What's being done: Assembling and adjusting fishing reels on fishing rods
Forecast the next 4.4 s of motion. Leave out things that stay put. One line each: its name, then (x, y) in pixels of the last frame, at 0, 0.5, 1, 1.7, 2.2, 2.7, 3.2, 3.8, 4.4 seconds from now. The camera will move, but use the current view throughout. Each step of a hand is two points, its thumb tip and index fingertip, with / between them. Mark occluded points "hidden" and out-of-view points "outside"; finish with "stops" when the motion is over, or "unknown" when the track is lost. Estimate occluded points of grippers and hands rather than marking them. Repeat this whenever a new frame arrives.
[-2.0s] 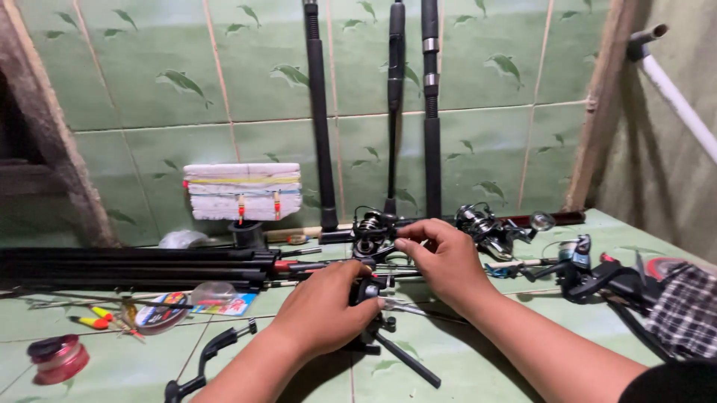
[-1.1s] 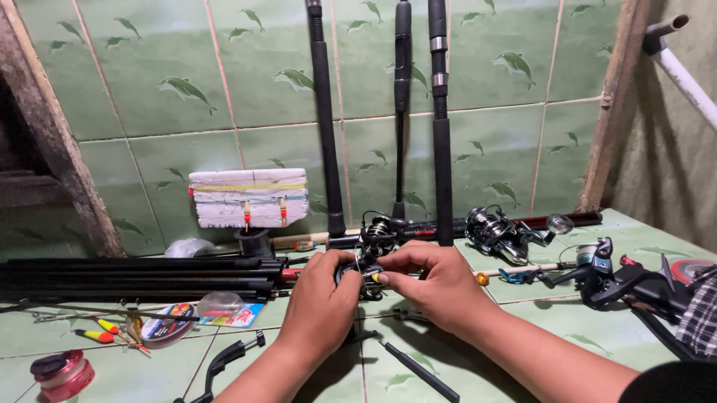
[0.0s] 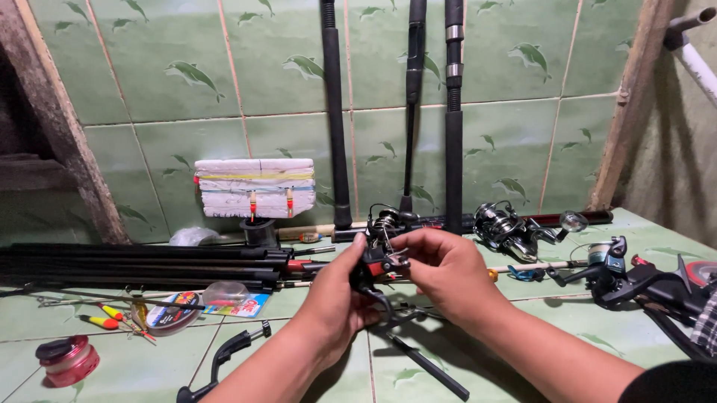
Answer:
left hand: (356, 238)/(383, 261) (367, 249)/(381, 261) (365, 249)/(380, 261) (364, 248)/(379, 261) (365, 249)/(380, 261) (370, 250)/(375, 262) stops
right hand: (400, 264)/(391, 248) (397, 274)/(389, 236) (400, 275)/(386, 238) (397, 272)/(389, 232) (394, 271)/(388, 238) (398, 270)/(395, 257) (400, 276)/(399, 254) (404, 260)/(401, 243) (404, 264)/(395, 253)

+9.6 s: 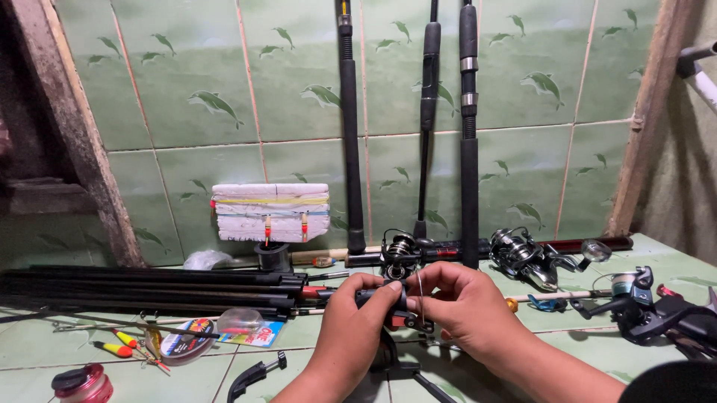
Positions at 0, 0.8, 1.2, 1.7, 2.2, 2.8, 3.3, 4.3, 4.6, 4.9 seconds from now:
black and red spinning reel: (397, 311) (394, 316) (396, 305) (393, 310) (392, 311) (383, 311) (367, 305) (361, 289) (365, 290) (370, 292)
small silver wrench: (448, 347) (448, 347) (448, 347) (448, 347) (448, 347) (448, 347) (448, 347) (419, 300) (402, 302) (398, 302)
left hand: (391, 287)/(393, 290) (387, 286)/(392, 296) (395, 293)/(391, 278) (392, 280)/(388, 277) (387, 274)/(395, 308) (379, 282)/(372, 319) (359, 273)/(369, 296) (337, 273)/(357, 282) (341, 273)/(368, 279) (343, 276)/(369, 281)
right hand: (414, 305)/(409, 289) (414, 312)/(416, 293) (416, 295)/(415, 287) (411, 302)/(423, 301) (421, 306)/(430, 295) (412, 323)/(422, 313) (435, 312)/(441, 313) (432, 296)/(434, 304) (415, 300)/(405, 299) (409, 304)/(396, 300)

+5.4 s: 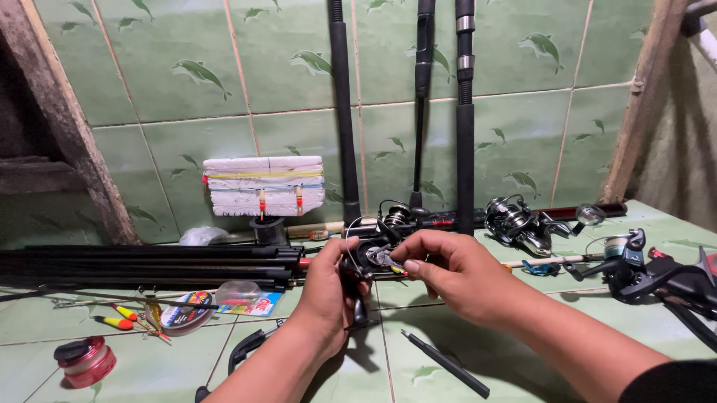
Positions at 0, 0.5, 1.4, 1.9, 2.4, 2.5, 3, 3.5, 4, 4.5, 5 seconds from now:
black and red spinning reel: (363, 261) (346, 256) (380, 261) (378, 259) (360, 257) (360, 259) (349, 262) (356, 260) (358, 261) (356, 262) (364, 264)
small silver wrench: (394, 263) (416, 248) (415, 312) (415, 312) (412, 305) (410, 301) (408, 283) (390, 263) (395, 260) stops
left hand: (347, 241)/(362, 259) (320, 229)/(342, 250) (352, 238)/(368, 250) (355, 236)/(366, 250) (337, 228)/(364, 248) (342, 231)/(363, 252) (330, 241)/(357, 247) (335, 238)/(364, 246) (340, 238)/(367, 260) (331, 236)/(357, 246) (344, 239)/(367, 259)
right hand: (410, 269)/(396, 263) (430, 255)/(424, 254) (403, 258)/(407, 229) (407, 258)/(399, 228) (411, 321)/(426, 311) (425, 310)/(431, 312) (428, 287)/(414, 275) (404, 275)/(397, 271) (411, 274)/(401, 268) (408, 274)/(396, 270) (413, 276)/(406, 272)

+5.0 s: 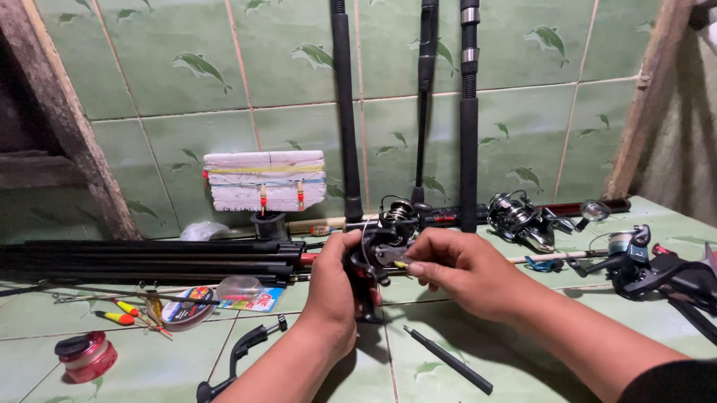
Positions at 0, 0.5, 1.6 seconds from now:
small silver wrench: (400, 259) (406, 280) (407, 264)
left hand: (348, 234)/(371, 255) (336, 226)/(359, 236) (353, 239)/(374, 255)
right hand: (416, 271)/(410, 268) (401, 270)/(400, 274) (422, 272)/(414, 274)

